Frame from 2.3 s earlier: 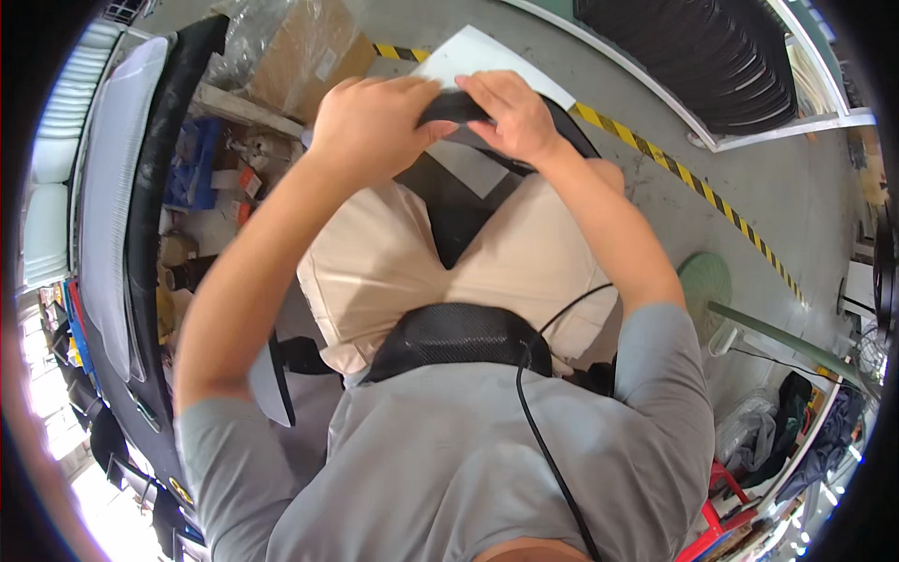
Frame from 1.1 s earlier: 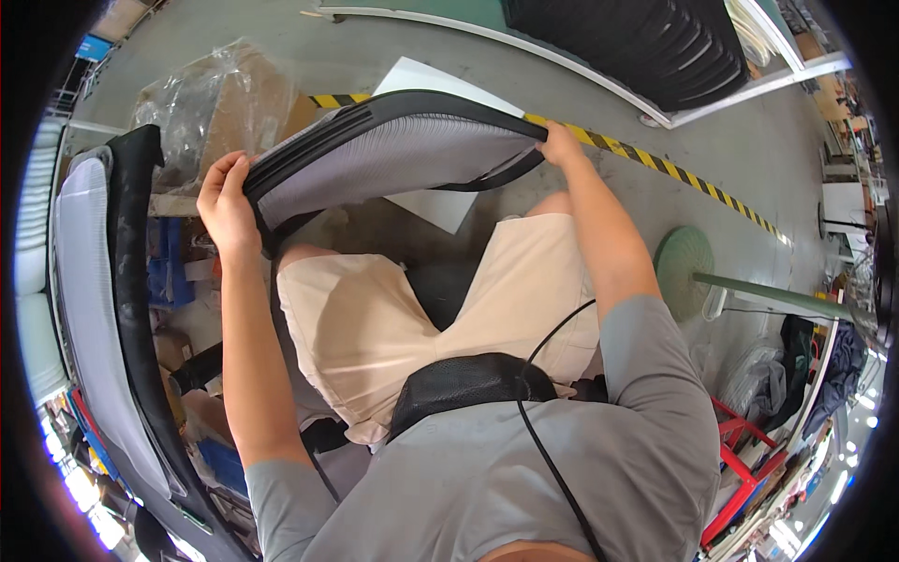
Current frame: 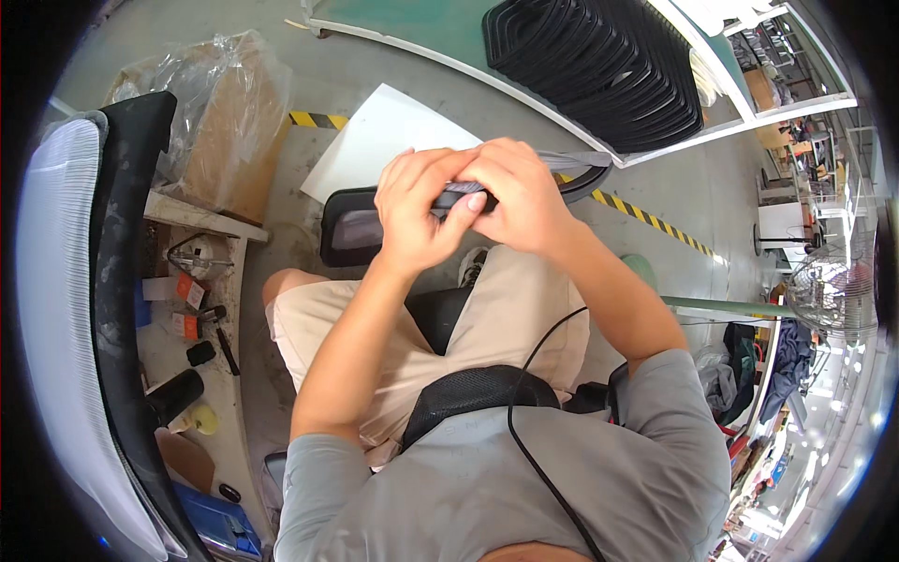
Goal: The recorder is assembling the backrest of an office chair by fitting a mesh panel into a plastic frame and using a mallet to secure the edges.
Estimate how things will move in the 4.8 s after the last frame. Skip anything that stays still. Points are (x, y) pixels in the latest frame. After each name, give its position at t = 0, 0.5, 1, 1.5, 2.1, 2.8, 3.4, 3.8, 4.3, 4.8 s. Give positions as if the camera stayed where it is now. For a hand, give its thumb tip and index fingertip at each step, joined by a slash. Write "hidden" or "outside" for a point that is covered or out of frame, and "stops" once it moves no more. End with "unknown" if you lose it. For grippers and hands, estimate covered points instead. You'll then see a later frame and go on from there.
black chair backrest frame with gray mesh: (449, 204) (487, 204) (535, 195) (538, 195) (584, 192) (584, 168) (571, 176) (560, 176) stops
left hand: (479, 195)/(467, 152) (495, 214)/(480, 181) (520, 180)/(502, 156) (535, 166)/(522, 159) (579, 217)/(553, 198) (577, 182)/(564, 175) (574, 197)/(574, 190) (575, 187)/(576, 180) (573, 197)/(588, 192) (568, 187)/(564, 182)
right hand: (470, 194)/(469, 170) (505, 198)/(491, 184) (523, 190)/(538, 161) (555, 204)/(576, 175) (576, 233)/(582, 204) (577, 216)/(585, 184) (590, 201)/(594, 190) (591, 193)/(597, 188) (587, 211)/(605, 196) (582, 212)/(588, 180)

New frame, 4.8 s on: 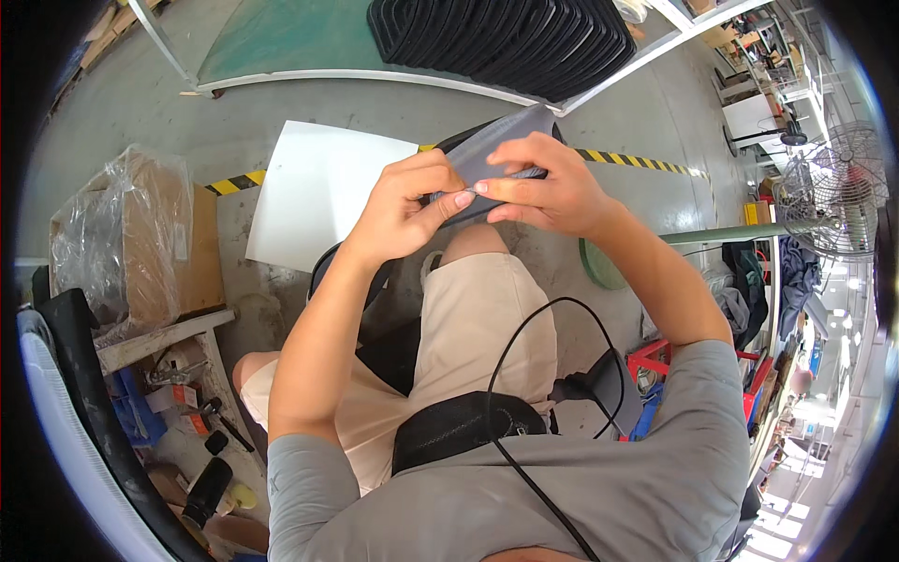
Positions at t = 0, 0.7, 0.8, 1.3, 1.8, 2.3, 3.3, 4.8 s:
black chair backrest frame with gray mesh: (457, 183) (402, 191) (396, 190) (383, 214) (353, 221) (334, 224) (332, 275) (305, 380)
left hand: (468, 198)/(463, 193) (402, 172)/(405, 147) (385, 178)/(381, 140) (291, 179)/(282, 148) (214, 217)/(217, 193) (190, 248)/(189, 229) (259, 337)/(249, 323) (327, 380)/(295, 370)
right hand: (493, 223)/(486, 186) (474, 170)/(473, 126) (464, 176)/(470, 130) (350, 193)/(359, 156) (495, 185)/(490, 159) (441, 142)/(407, 134) (373, 226)/(379, 205) (243, 344)/(317, 347)

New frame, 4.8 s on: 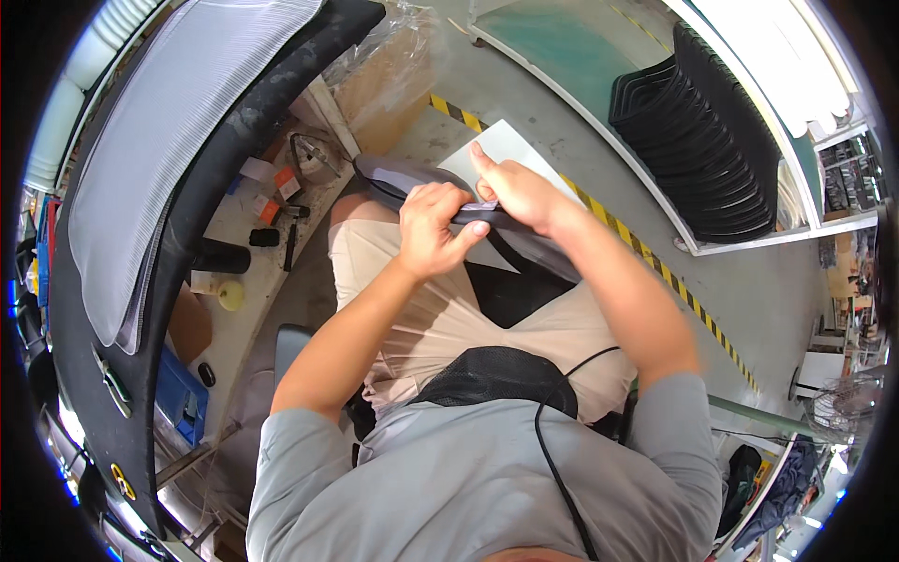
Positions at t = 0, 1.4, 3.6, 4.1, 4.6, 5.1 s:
black chair backrest frame with gray mesh: (471, 218) (486, 265) (481, 242) (470, 238) (470, 242) (487, 247)
left hand: (493, 227)/(467, 208) (477, 253)/(479, 250) (463, 225)/(474, 214) (475, 226)/(474, 219) (479, 216)/(470, 220) (463, 199)/(459, 214)
right hand: (466, 154)/(499, 208) (495, 213)/(481, 251) (478, 225)/(481, 224) (485, 232)/(487, 232) (480, 218)/(480, 227) (478, 203)/(481, 224)

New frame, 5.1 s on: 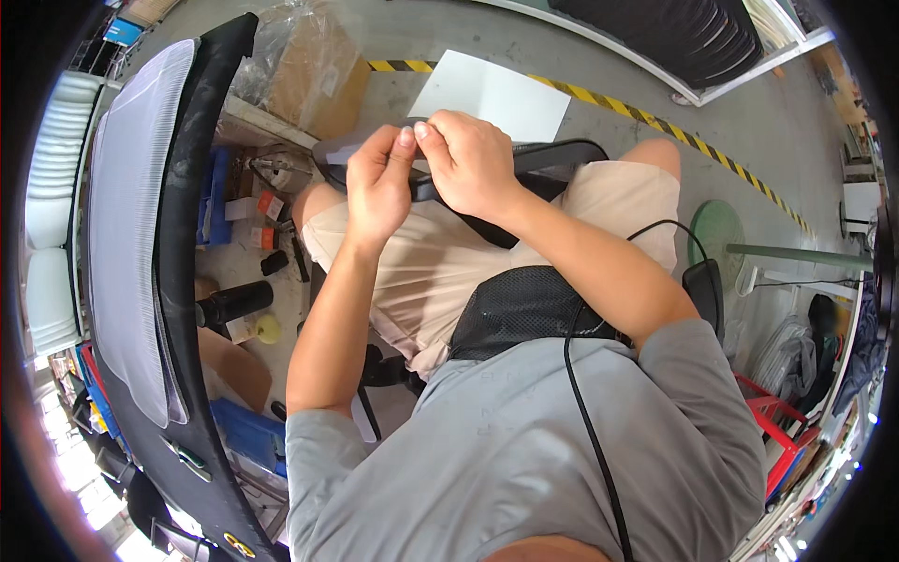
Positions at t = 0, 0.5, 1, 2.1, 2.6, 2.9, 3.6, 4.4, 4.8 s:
black chair backrest frame with gray mesh: (457, 166) (454, 136) (441, 117) (414, 141) (420, 148) (429, 144) (447, 138) (461, 132) (460, 136)
left hand: (408, 131)/(415, 147) (429, 129)/(428, 152) (448, 146)/(447, 148) (446, 159)/(415, 135) (443, 152)/(418, 122) (438, 148)/(420, 125) (448, 142)/(421, 113) (446, 138)/(433, 113) (444, 138)/(436, 111)
right hand: (423, 127)/(439, 146) (441, 127)/(455, 142) (463, 140)/(460, 137) (442, 138)/(444, 129) (435, 124)/(437, 113) (450, 136)/(457, 121) (441, 120)/(458, 103) (459, 113)/(456, 109) (449, 117)/(451, 109)

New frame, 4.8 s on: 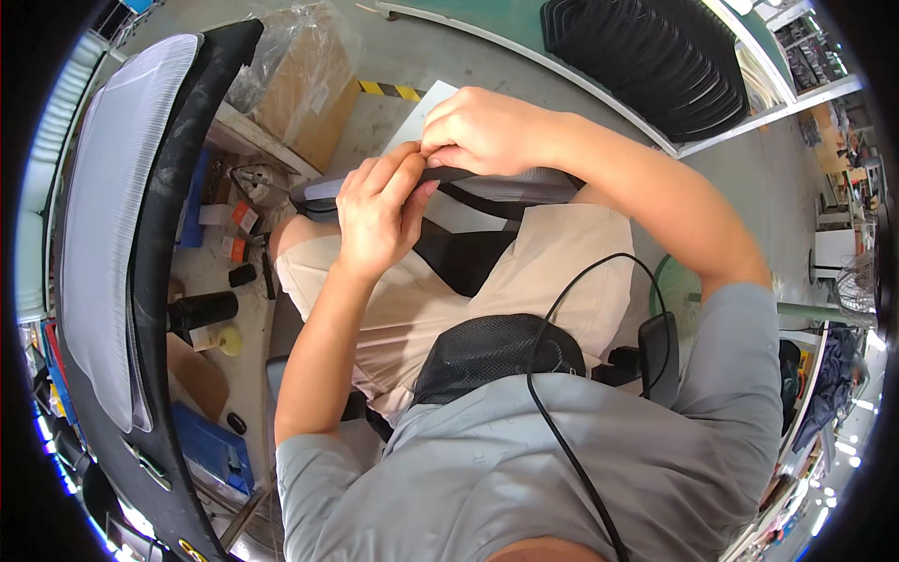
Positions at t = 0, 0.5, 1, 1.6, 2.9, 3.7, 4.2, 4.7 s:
black chair backrest frame with gray mesh: (442, 185) (444, 185) (445, 187) (449, 187) (404, 213) (371, 200) (349, 190) (388, 222)
left hand: (426, 184)/(423, 158) (422, 185)/(420, 158) (427, 187)/(429, 162) (427, 186)/(434, 165) (402, 195)/(376, 163) (286, 284)/(272, 284) (274, 281)/(273, 289) (286, 327)/(273, 313)
right hand: (435, 164)/(437, 157) (438, 171)/(439, 164) (444, 170)/(450, 161) (459, 167)/(459, 157) (429, 171)/(408, 144) (442, 204)/(414, 183) (409, 206)/(383, 179) (412, 239)/(410, 206)

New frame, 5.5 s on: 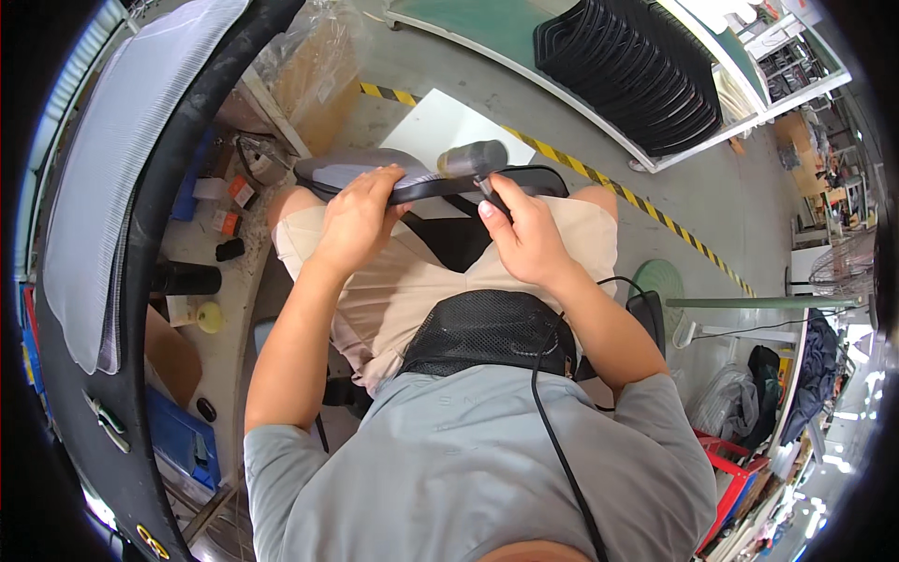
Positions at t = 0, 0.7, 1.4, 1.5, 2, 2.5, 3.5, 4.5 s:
black chair backrest frame with gray mesh: (421, 183) (429, 179) (416, 185) (415, 185) (411, 188) (423, 183) (480, 140) (510, 143)
mallet with black handle: (487, 187) (514, 189) (428, 162) (421, 165) (397, 169) (500, 165) (621, 202) (638, 151)
left hand: (404, 204)/(398, 170) (407, 191)/(393, 157) (405, 191)/(385, 165) (409, 191)/(387, 164) (414, 184)/(364, 153) (412, 194)/(401, 162) (370, 92)/(355, 87) (404, 142)/(409, 128)
right hand: (485, 208)/(486, 182) (499, 197)/(502, 176) (442, 177)/(442, 165) (432, 179)/(437, 168) (413, 177)/(409, 163) (493, 185)/(495, 159) (617, 180)/(619, 186) (624, 122)/(630, 125)

